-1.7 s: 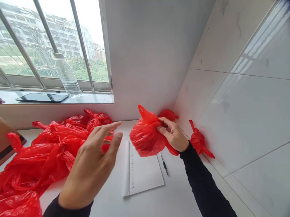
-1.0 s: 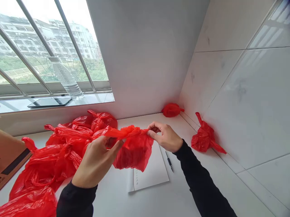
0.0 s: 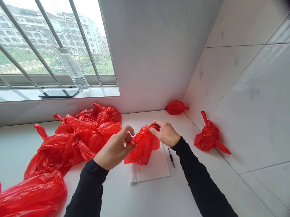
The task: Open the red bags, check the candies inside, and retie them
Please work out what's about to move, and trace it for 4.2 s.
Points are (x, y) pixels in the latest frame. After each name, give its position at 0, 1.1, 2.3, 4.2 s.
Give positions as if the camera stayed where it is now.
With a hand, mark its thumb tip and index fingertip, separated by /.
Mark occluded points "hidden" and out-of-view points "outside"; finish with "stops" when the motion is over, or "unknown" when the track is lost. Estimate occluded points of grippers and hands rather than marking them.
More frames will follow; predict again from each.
red plastic bag of candies: (143, 145) (138, 139) (143, 144) (139, 159)
left hand: (135, 142)/(133, 139) (128, 127)/(122, 138) (134, 134)/(122, 148) (135, 150)/(127, 157)
right hand: (151, 129)/(151, 128) (147, 132)/(143, 127) (148, 146)/(148, 144) (151, 157)/(149, 156)

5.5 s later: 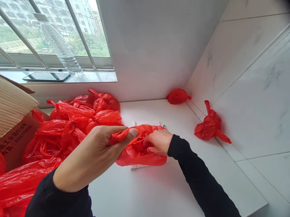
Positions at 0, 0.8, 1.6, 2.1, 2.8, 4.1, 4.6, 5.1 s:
red plastic bag of candies: (140, 148) (147, 140) (148, 129) (157, 155) (152, 161) (146, 156) (147, 154) (148, 154)
left hand: (138, 137)/(122, 151) (138, 133)/(138, 133) (125, 109)/(122, 90) (158, 135)/(162, 114) (154, 123)/(154, 128) (147, 118)/(147, 121) (140, 128)/(145, 119) (138, 125)/(145, 110)
right hand: (151, 148)/(148, 147) (163, 130)/(158, 124) (177, 106)/(178, 92) (155, 123)/(149, 119) (151, 124)/(146, 117) (150, 132)/(144, 121) (148, 117)/(139, 118) (148, 120)/(150, 126)

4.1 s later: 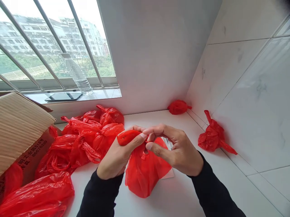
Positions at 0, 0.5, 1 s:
left hand: (147, 132)/(147, 134) (141, 140)/(146, 132) (140, 138)/(145, 124)
right hand: (149, 144)/(144, 135) (148, 130)/(141, 130) (149, 132)/(151, 138)

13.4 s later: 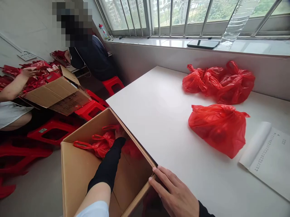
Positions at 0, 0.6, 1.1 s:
large open cardboard box: (106, 166) (109, 170) (108, 172)
left hand: (128, 132)/(125, 129) (123, 142)/(120, 140) (122, 133)/(120, 133)
right hand: (162, 188)/(150, 179) (161, 195)/(150, 179) (161, 197)/(151, 179)

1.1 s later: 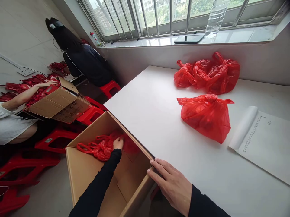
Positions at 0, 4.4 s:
large open cardboard box: (109, 168) (109, 135)
small knotted red plastic bag: (201, 74) (165, 91)
left hand: (122, 134)/(120, 134) (159, 83)/(156, 83)
right hand: (159, 185)/(148, 171) (150, 174)/(147, 166)

